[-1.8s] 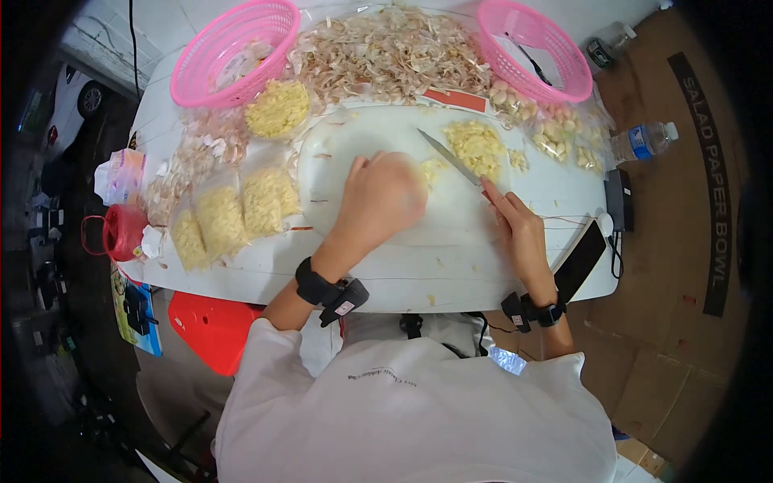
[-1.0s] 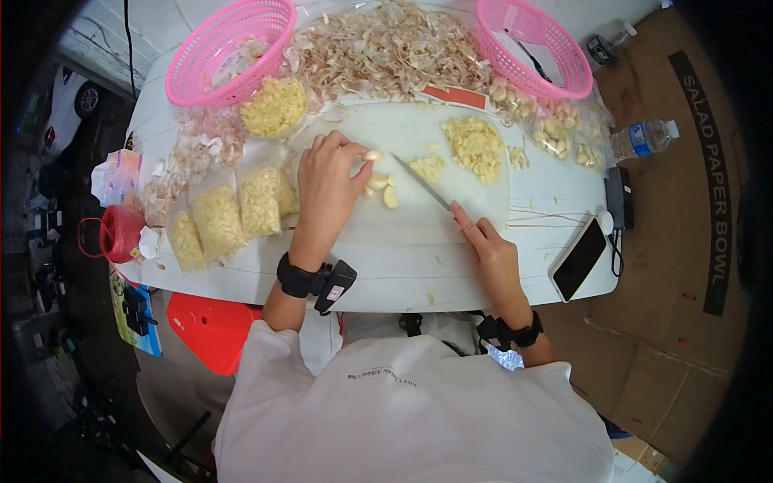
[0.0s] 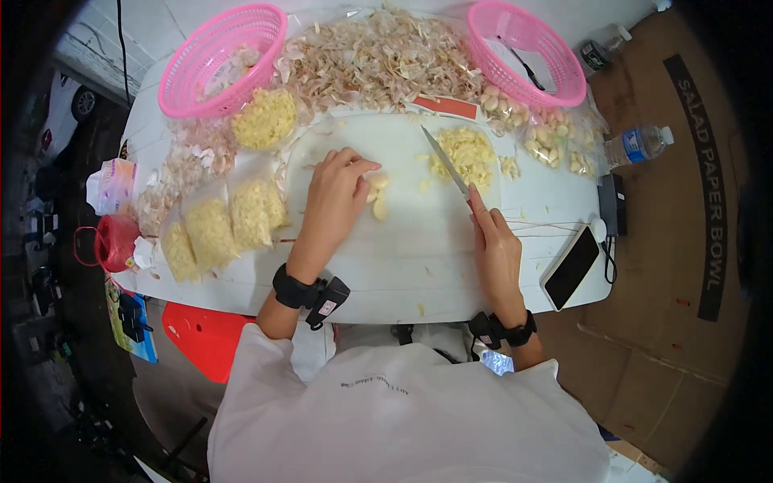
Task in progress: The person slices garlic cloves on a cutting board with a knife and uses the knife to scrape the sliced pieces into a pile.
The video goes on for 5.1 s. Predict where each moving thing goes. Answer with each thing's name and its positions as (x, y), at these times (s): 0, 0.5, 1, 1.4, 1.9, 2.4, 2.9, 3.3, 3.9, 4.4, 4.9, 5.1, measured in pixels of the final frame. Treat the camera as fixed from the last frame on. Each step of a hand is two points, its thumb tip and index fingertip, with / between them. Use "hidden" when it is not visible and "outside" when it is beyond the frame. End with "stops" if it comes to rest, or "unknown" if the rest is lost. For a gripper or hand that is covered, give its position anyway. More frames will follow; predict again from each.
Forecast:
red-handled knife: (452, 169) (439, 173) (448, 169) (449, 171) (455, 175) (449, 174) (448, 171) (445, 172) (436, 187) (431, 196) (447, 186) (434, 184)
left hand: (358, 181)/(374, 166) (373, 189)/(411, 156) (388, 192)/(427, 155) (401, 176)/(441, 141) (400, 173)/(446, 141) (394, 173)/(439, 143) (393, 174)/(436, 139) (392, 176)/(432, 143) (378, 193)/(421, 156) (378, 207)/(419, 168) (353, 194)/(391, 139) (350, 192)/(386, 135)
right hand: (473, 222)/(472, 184) (467, 229)/(460, 187) (476, 223)/(470, 183) (476, 223)/(469, 184) (475, 223)/(473, 184) (476, 224)/(467, 184) (472, 221)/(470, 183) (473, 224)/(464, 184) (467, 235)/(457, 198) (469, 245)/(453, 206) (472, 232)/(472, 195) (462, 230)/(458, 194)

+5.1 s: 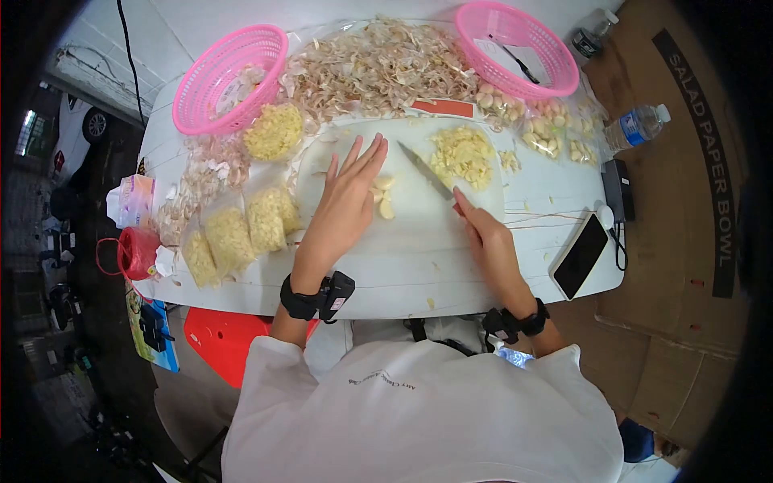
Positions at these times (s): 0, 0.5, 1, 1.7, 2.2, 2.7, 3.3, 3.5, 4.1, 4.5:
red-handled knife: (435, 181) (438, 181) (441, 180) (441, 212) (460, 195) (462, 183) (461, 189) (465, 189) (459, 191) (466, 185)
left hand: (356, 194)/(384, 138) (353, 195)/(384, 144) (355, 200)/(386, 158) (356, 200)/(389, 167) (356, 199)/(390, 167) (391, 204)/(433, 163) (411, 201)/(448, 165) (413, 199)/(453, 163) (410, 203)/(447, 168) (418, 195)/(455, 161)
right hand: (465, 223)/(457, 189) (467, 226)/(460, 189) (464, 225)/(462, 188) (483, 257)/(465, 222) (486, 244)/(475, 206) (496, 231)/(484, 194) (497, 232)/(478, 194) (499, 234)/(481, 196) (495, 235)/(477, 198) (501, 233)/(485, 194)

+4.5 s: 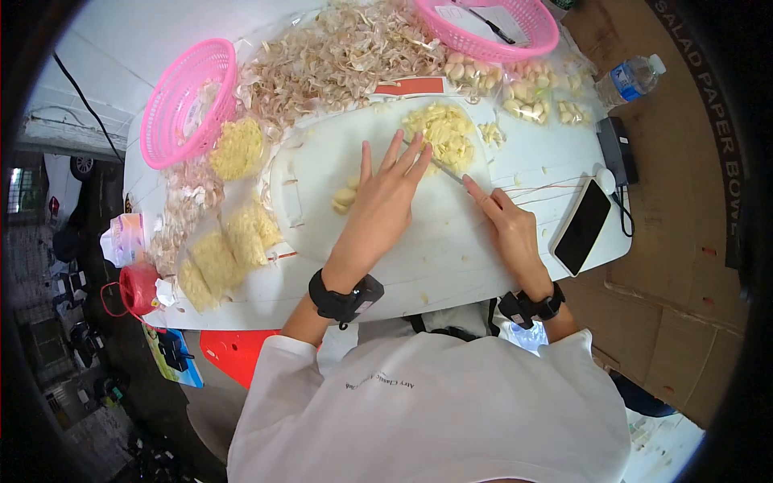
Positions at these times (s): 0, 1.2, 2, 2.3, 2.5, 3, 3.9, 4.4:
red-handled knife: (446, 169) (445, 157) (438, 157) (440, 158) (437, 161) (431, 164) (431, 149) (457, 147)
left hand: (393, 189)/(428, 146) (395, 176)/(428, 131) (388, 182)/(421, 134) (386, 183)/(421, 135) (384, 186)/(419, 136) (382, 189)/(413, 142) (351, 198)/(374, 160) (392, 196)/(437, 153)
right hand: (491, 215)/(466, 177) (486, 203)/(464, 163) (482, 205)/(458, 166) (481, 205)/(458, 166) (480, 211)/(458, 170) (478, 209)/(451, 170) (465, 192)/(456, 156) (483, 191)/(477, 161)

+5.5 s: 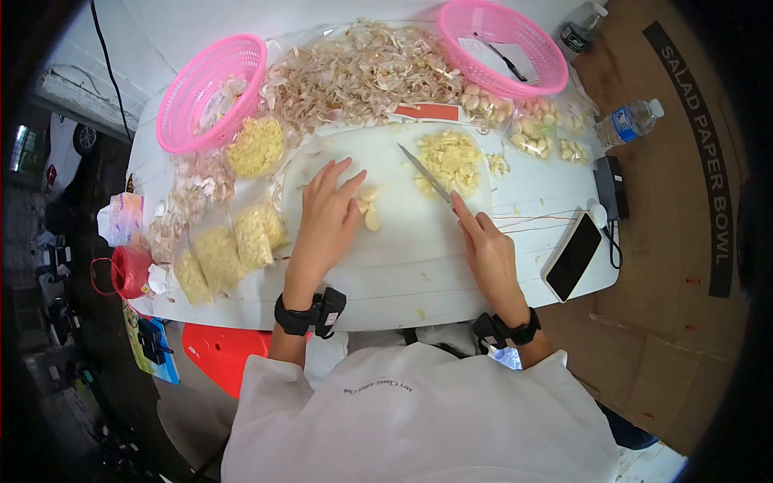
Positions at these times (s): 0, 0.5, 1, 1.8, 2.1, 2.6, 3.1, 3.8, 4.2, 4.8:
red-handled knife: (434, 182) (423, 177) (435, 174) (439, 187) (432, 193) (451, 188) (487, 197) (477, 220) (480, 220) (464, 210)
left hand: (349, 204)/(362, 174) (347, 196)/(366, 169) (363, 208)/(364, 179) (369, 218)/(370, 189) (366, 213)/(366, 184) (365, 209)/(368, 187) (366, 209)/(364, 195) (372, 206)/(372, 193) (371, 205)/(374, 187) (368, 206)/(373, 186)
right hand: (464, 230)/(454, 192) (457, 228)/(444, 189) (465, 226)/(453, 189) (471, 241)/(458, 204) (468, 246)/(455, 209) (478, 244)/(469, 207) (512, 239)/(513, 206) (501, 267)/(498, 233) (508, 262)/(506, 227) (501, 255)/(486, 220)

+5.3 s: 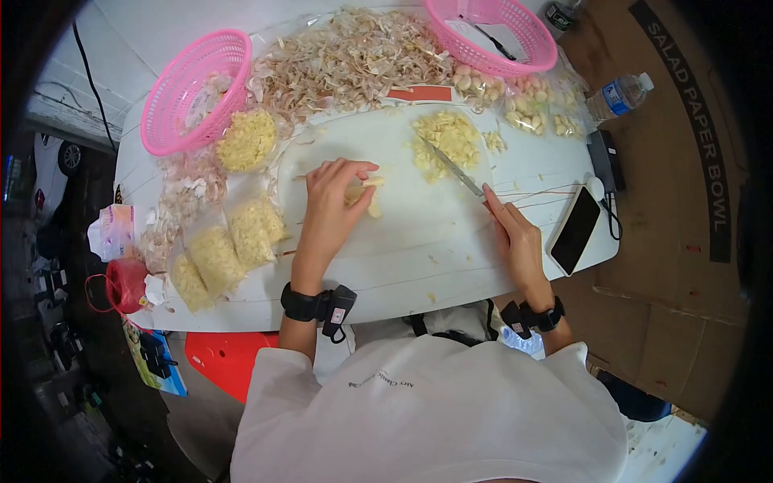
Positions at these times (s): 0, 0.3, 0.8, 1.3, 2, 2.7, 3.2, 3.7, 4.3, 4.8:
red-handled knife: (460, 175) (454, 172) (448, 177) (449, 181) (439, 188) (461, 190) (467, 160) (464, 149) (464, 154) (463, 162)
right hand: (494, 221)/(484, 184) (488, 217)/(477, 181) (489, 227)/(470, 186) (488, 229)/(473, 192) (486, 236)/(466, 197) (500, 229)/(485, 197) (497, 203)/(483, 165) (495, 196)/(486, 158) (491, 198)/(485, 161) (488, 203)/(481, 167)

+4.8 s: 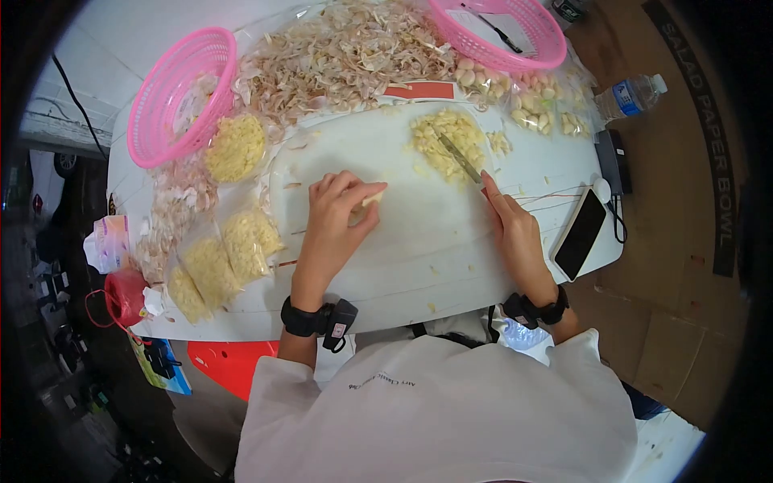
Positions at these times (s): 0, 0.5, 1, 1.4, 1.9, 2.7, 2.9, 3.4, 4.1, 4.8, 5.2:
red-handled knife: (466, 165) (461, 161) (468, 157) (447, 163) (451, 161) (454, 168) (471, 164) (457, 171) (460, 203) (426, 221) (410, 209)
bunch of peeled garlic cloves: (366, 205) (365, 204) (367, 203) (365, 201) (369, 208) (386, 218) (388, 216) (397, 215) (398, 212) stops
left hand: (371, 209)/(383, 189) (370, 207)/(382, 187) (371, 206)/(381, 187) (374, 207)/(378, 188) (382, 209)/(376, 197) (397, 221)/(401, 204) (393, 219)/(406, 205) (397, 220)/(404, 206) (400, 220)/(395, 214) stops
right hand: (491, 209)/(485, 172) (489, 208)/(486, 171) (491, 207)/(486, 168) (480, 213)/(471, 176) (484, 208)/(475, 171) (486, 215)/(478, 179) (491, 213)/(491, 177) (481, 220)/(477, 181) (484, 249)/(486, 214) (462, 270)/(454, 239) (451, 260)/(432, 227)

